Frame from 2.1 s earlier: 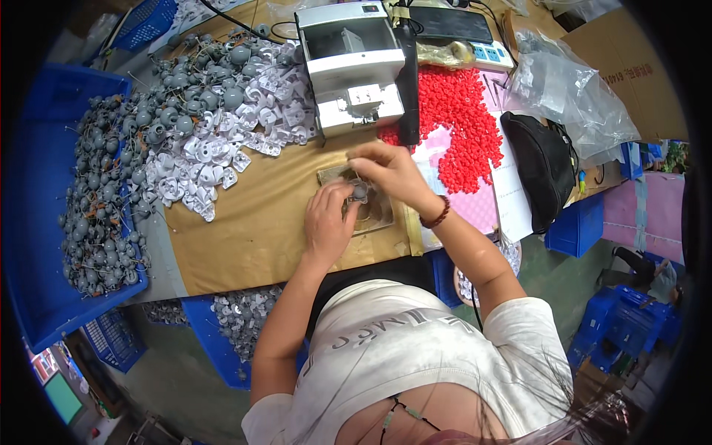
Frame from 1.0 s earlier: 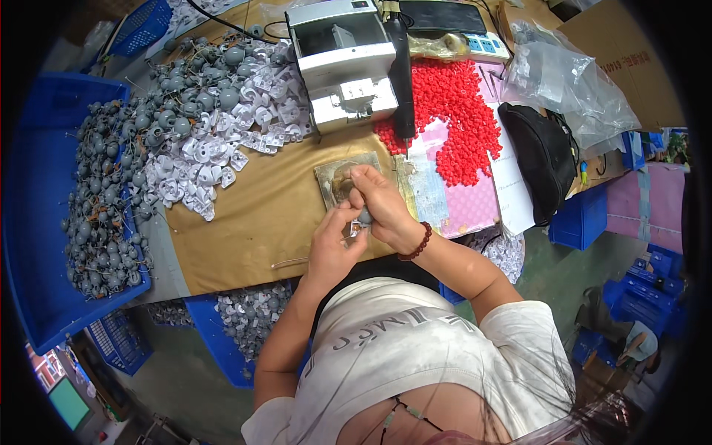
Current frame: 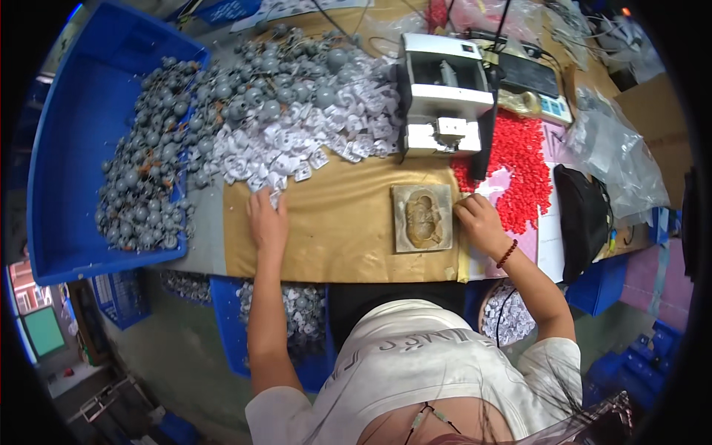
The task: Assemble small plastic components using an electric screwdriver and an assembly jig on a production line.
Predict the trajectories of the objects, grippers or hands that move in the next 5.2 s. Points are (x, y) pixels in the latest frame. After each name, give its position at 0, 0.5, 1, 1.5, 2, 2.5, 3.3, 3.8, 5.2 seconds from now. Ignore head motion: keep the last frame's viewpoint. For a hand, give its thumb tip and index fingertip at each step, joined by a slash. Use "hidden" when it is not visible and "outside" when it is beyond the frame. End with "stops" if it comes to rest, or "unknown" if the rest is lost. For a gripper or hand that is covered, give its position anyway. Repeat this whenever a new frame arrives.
white plastic shell: (274, 198) (364, 217) (425, 218) (424, 212) stops
gray ball pair with wires: hidden hidden hidden hidden hidden hidden (302, 95) (349, 183) (389, 240)
gray ball pair with wires: hidden hidden hidden hidden hidden hidden (323, 91) (375, 174) (373, 178)
left hand: (281, 198)/(269, 190) (363, 210)/(363, 205) (422, 228)/(421, 214) (422, 226)/(421, 196) (317, 117)/(308, 105) (297, 112)/(293, 106) (299, 77)/(291, 80) (343, 138)/(355, 153) (401, 254)/(391, 224)
right hand: (464, 221)/(457, 211) (487, 100)/(484, 87) (491, 181)/(491, 176) (438, 215)/(437, 208) (434, 228)/(429, 216) (432, 230)/(427, 216) (433, 228)/(426, 215) (431, 228)/(425, 215) (417, 238)/(409, 226)

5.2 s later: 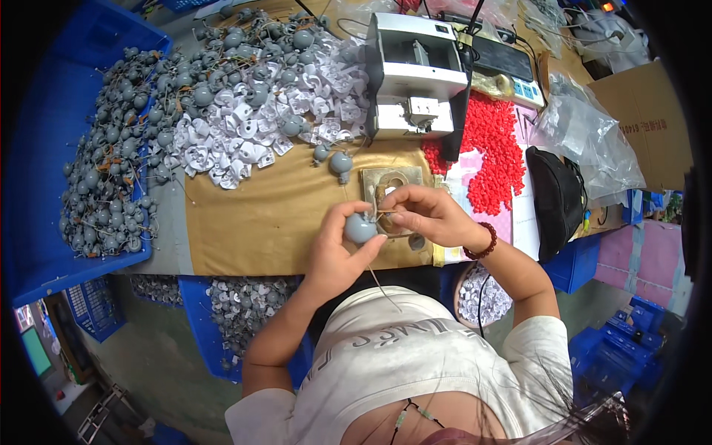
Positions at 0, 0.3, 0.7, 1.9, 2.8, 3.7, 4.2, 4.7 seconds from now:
black electric screwdriver: (458, 106) (458, 106) (458, 106) (458, 106) (458, 106) (460, 105) (502, 57) (470, 117)
gray ball pair with wires: (360, 227) (379, 225) (380, 212) (379, 201) (381, 201) (396, 187) stops
left hand: (373, 241)/(361, 210) (389, 232)/(378, 210) (387, 220)/(378, 197) (375, 217)/(395, 198) (376, 216)/(392, 205) (391, 206)/(394, 184) stops
right hand: (390, 224)/(381, 211) (406, 222)/(399, 208) (408, 215)/(396, 199) (455, 201)/(448, 178) (400, 203)/(397, 177) (452, 109)/(461, 96) (441, 67)/(464, 39) (408, 153)/(418, 109)

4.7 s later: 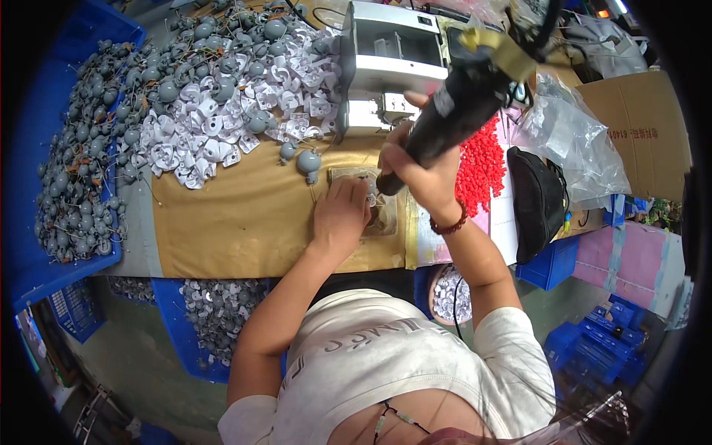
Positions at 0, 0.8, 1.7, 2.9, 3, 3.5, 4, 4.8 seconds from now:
black electric screwdriver: (451, 117) (461, 202) (467, 113) (445, 112) stops
white plastic shell: (372, 199) (372, 199) (372, 199) (370, 202) (370, 202) (262, 293) hidden hidden
gray ball pair with wires: (369, 189) (368, 187) (367, 188) (370, 189) (371, 189) (266, 287) hidden hidden
left hand: (363, 205)/(367, 185) (364, 205)/(369, 184) (366, 203)/(364, 182) (365, 204)/(366, 187) (365, 204)/(366, 187) (262, 297)/(260, 281) (251, 174)/(242, 163) (359, 212)/(366, 195)
right hand: (379, 155)/(393, 106) (379, 206)/(406, 156) (444, 129)/(455, 117) (390, 149)/(381, 153) (392, 149)/(383, 153) (430, 175)/(428, 177) (435, 166)/(436, 160) (382, 205)/(384, 198)

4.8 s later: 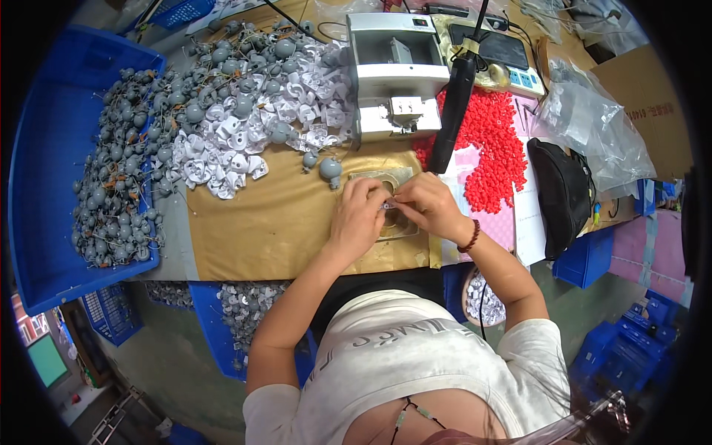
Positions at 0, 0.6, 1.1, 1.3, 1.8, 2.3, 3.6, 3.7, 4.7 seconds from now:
gray ball pair with wires: (330, 169) (323, 172) (334, 241) (358, 240) (352, 226) (346, 214) (390, 194) (390, 196) (385, 189)
left hand: (381, 213)/(385, 197) (332, 187)/(326, 158) (331, 240)/(336, 219) (369, 245)/(361, 227) (367, 244)/(371, 227) (378, 229)/(382, 203) (373, 223)/(382, 206) (373, 223)/(381, 205) (381, 210)/(382, 194)
right hand: (401, 205)/(401, 198) (392, 216)/(386, 199) (384, 211)/(374, 196) (396, 209)/(388, 203) (396, 225)/(391, 211) (412, 212)/(398, 195) (409, 198)/(409, 177) (406, 202)/(405, 180) (393, 198)/(376, 167)

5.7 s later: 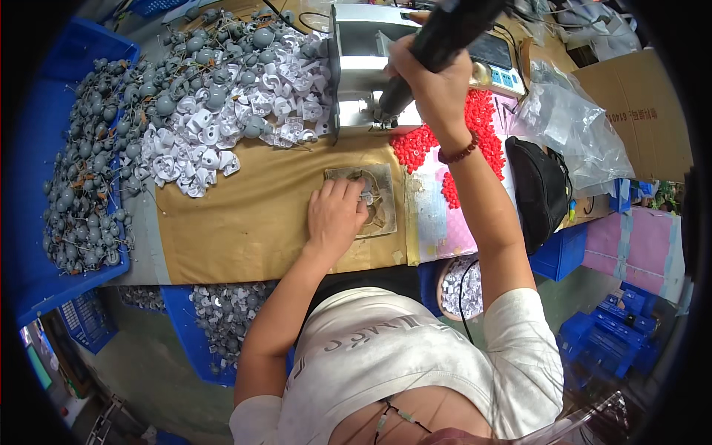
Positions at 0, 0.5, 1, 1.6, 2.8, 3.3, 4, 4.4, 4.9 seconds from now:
black electric screwdriver: (436, 47) (437, 127) (443, 188) (450, 177) (533, 76) (422, 34) (435, 158) (431, 188) (441, 198)
right hand: (385, 51)/(404, 42) (366, 166)/(378, 116) (368, 196)/(377, 163) (376, 191)/(393, 134) (427, 42)/(466, 10) (377, 57)/(390, 36) (372, 179)/(383, 129) (371, 195)/(373, 165) (374, 197)/(387, 170)

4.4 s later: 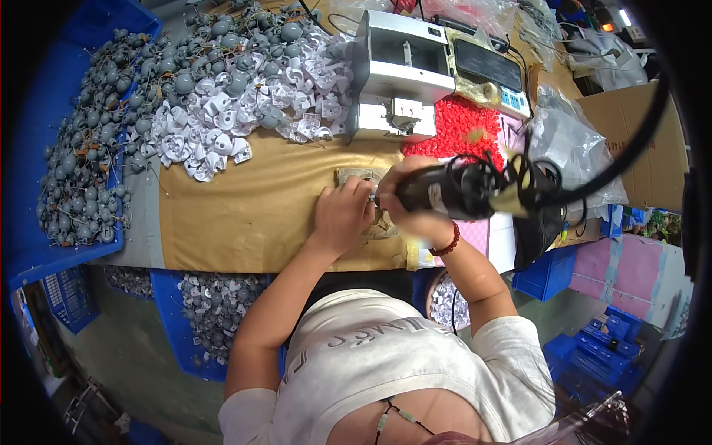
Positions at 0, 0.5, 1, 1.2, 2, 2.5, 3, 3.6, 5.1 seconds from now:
black electric screwdriver: (447, 191) (456, 201) (467, 123) stops
white plastic shell: hidden hidden hidden hidden hidden (296, 157) (363, 212) (365, 199) (366, 197)
gray ball pair with wires: (270, 117) (270, 117) (270, 117) (270, 117) (270, 117) (270, 117) (270, 117) (272, 133) (365, 246)
white plastic shell: hidden hidden hidden hidden hidden hidden (287, 136) (287, 137) (304, 164)
left hand: (368, 207)/(372, 188) (369, 207)/(372, 186) (366, 212)/(368, 193) (365, 212)/(368, 193) (257, 278)/(255, 261) (304, 165)/(297, 146) (363, 224)/(354, 203) (281, 146)/(269, 124) (364, 248)/(366, 234)
right hand: (382, 196)/(390, 167) (385, 198)/(402, 173) (419, 171)/(427, 154) (379, 180)/(379, 173) (462, 179)/(457, 176) (459, 176)/(458, 170) (396, 200)/(398, 194) (372, 214)/(371, 205) (381, 218)/(372, 204)

